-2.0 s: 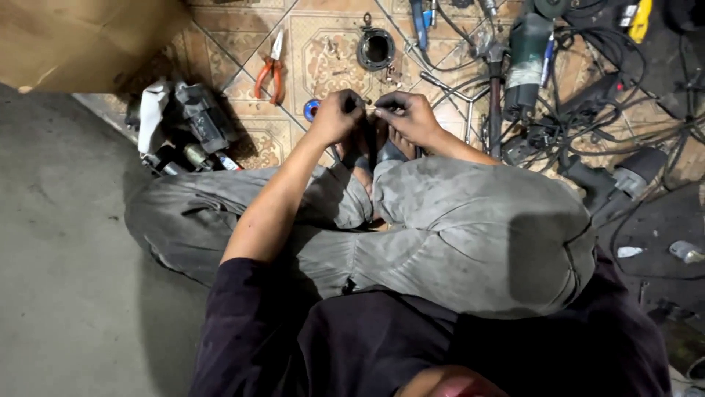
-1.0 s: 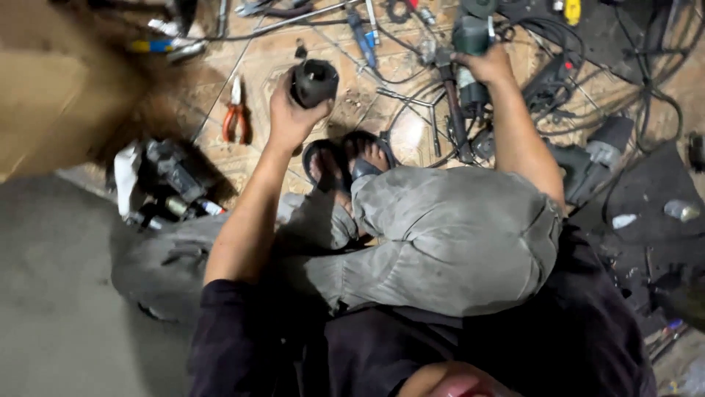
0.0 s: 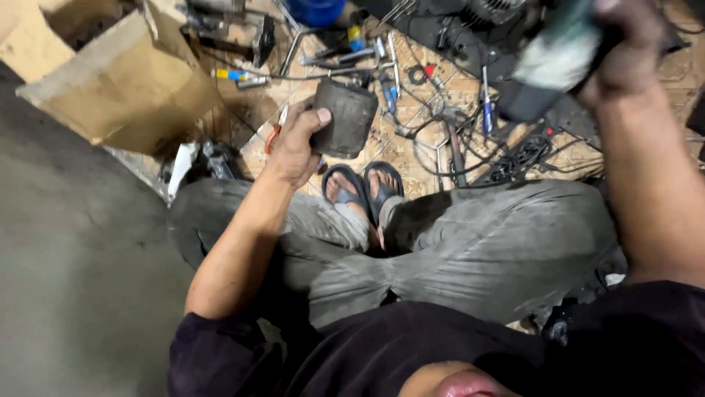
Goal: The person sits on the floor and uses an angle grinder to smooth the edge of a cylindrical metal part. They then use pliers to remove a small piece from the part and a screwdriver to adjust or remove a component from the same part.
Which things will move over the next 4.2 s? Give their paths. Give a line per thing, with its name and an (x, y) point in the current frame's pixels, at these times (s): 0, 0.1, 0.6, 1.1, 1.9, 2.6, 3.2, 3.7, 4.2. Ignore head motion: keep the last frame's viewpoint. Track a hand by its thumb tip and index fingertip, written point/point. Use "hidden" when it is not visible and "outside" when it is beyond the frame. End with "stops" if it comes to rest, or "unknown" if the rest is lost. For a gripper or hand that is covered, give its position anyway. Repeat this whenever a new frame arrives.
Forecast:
cylindrical metal motor housing: (344, 118) (348, 121) (369, 153) (382, 162) (379, 171) (379, 175) (379, 180) stops
green angle grinder: (564, 46) (562, 58) (471, 88) (429, 94) (418, 110) (410, 117) (406, 122) stops
left hand: (328, 114)/(336, 101) (346, 118)/(346, 100) (385, 149)/(372, 133) (409, 186)/(377, 143) (413, 195)/(376, 147) (421, 202)/(392, 152) (423, 205)/(394, 159) stops
right hand: outside (577, 14)/outside (459, 65)/(457, 73) (411, 75)/(415, 89) (405, 83)/(405, 107) (399, 97)/(402, 113) (381, 108)/(396, 115) (384, 112)/(396, 120) (381, 113)/(394, 121)

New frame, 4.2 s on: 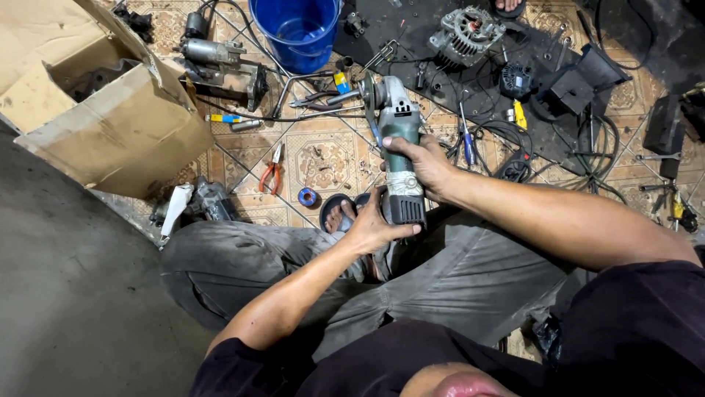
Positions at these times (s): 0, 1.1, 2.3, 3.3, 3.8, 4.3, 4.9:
cylindrical metal motor housing: (386, 205) (386, 204) (296, 158) (307, 166) stops
green angle grinder: (401, 153) (402, 152) (401, 110) (393, 148) stops
left hand: (423, 229)/(393, 188) (425, 230)/(392, 187) (312, 178)/(290, 143) (317, 186)/(305, 145) (317, 189)/(308, 147) stops
right hand: (380, 142)/(391, 149) (380, 141)/(393, 149) (403, 143)/(421, 105) (404, 178)/(398, 121) stops

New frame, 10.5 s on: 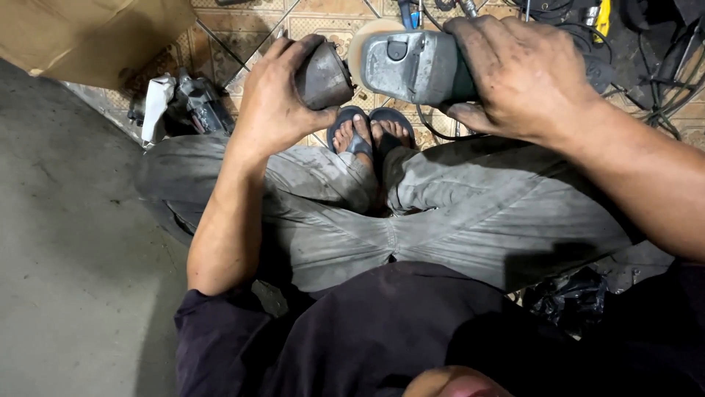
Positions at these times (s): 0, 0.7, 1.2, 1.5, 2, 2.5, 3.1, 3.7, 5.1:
cylindrical metal motor housing: (324, 76) (316, 71) (333, 80) (331, 79) (331, 81) (329, 84) (335, 105) (329, 80) (321, 71)
green angle grinder: (445, 68) (470, 46) (454, 67) (454, 66) (448, 69) (461, 58) (453, 66) (459, 62) hidden
left hand: (338, 111)/(323, 41) (327, 105)/(317, 34) (345, 115)/(334, 42) (343, 115)/(332, 41) (343, 112)/(329, 46) (342, 110)/(328, 55) (342, 111)/(346, 91) (340, 110)/(328, 45) (338, 102)/(311, 30)
right hand: (448, 110)/(460, 22) (469, 92)/outside (454, 110)/(472, 16) (455, 110)/(469, 18) (453, 112)/(465, 21) (469, 102)/(479, 8) (465, 108)/(475, 16) (462, 104)/(479, 12) unknown

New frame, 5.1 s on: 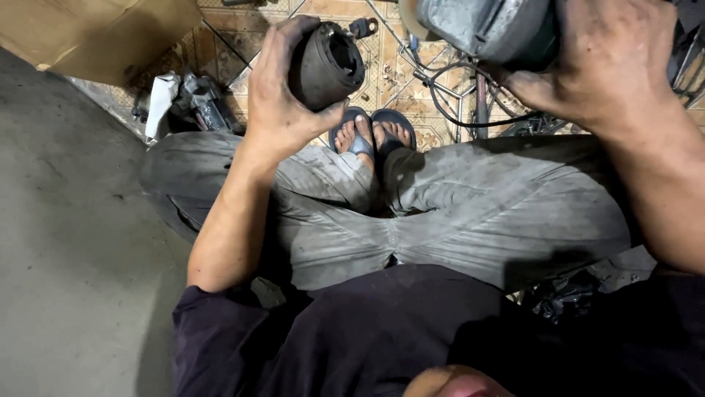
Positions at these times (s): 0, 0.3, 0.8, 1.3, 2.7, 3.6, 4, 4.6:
cylindrical metal motor housing: (326, 66) (334, 66) (345, 72) (341, 69) (344, 14) (366, 19) stops
green angle grinder: hidden (521, 28) (478, 69) (498, 48) hidden (540, 57) (545, 56) (565, 65)
left hand: (342, 99)/(317, 26) (345, 89)/(322, 37) (357, 97)/(345, 46) (347, 91)/(342, 41) (359, 33)/(328, 6) (495, 113)/(477, 113) (509, 121)/(484, 114) (486, 137)/(473, 101)

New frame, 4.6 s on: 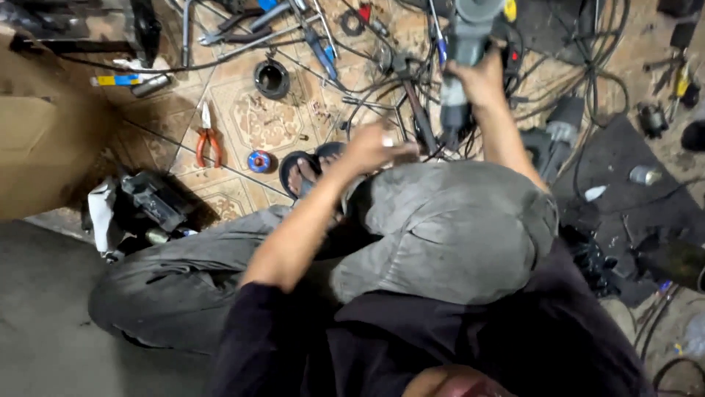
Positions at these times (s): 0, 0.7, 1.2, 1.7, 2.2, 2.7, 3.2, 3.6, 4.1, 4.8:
green angle grinder: (467, 61) (416, 43) (413, 43) (401, 35) stops
orange-handled pliers: (207, 137) (207, 137) (207, 137) (207, 137) (206, 125) (331, 76) (352, 85) (293, 63) (215, 106) (220, 125)
small dark metal piece: hidden hidden hidden (277, 131) (279, 126) (281, 121) (284, 114) (242, 127) (229, 134) (228, 137)
left hand: (415, 152)/(396, 118) (225, 154)/(223, 162) (283, 138)/(281, 138) (285, 129)/(285, 129) (216, 136)/(213, 138) (252, 112)/(253, 114) (290, 120)/(286, 109) (240, 132)/(240, 122) (228, 139)/(230, 132) (230, 142)/(232, 137)
right hand: (446, 68)/(467, 44) (408, 56)/(419, 43) (421, 49)/(439, 23) (373, 74)/(375, 58) (368, 98)/(368, 78) (329, 99)/(328, 78) (355, 109)/(355, 100) (331, 66)/(326, 41) (247, 90)/(259, 65) (254, 85)/(256, 78)

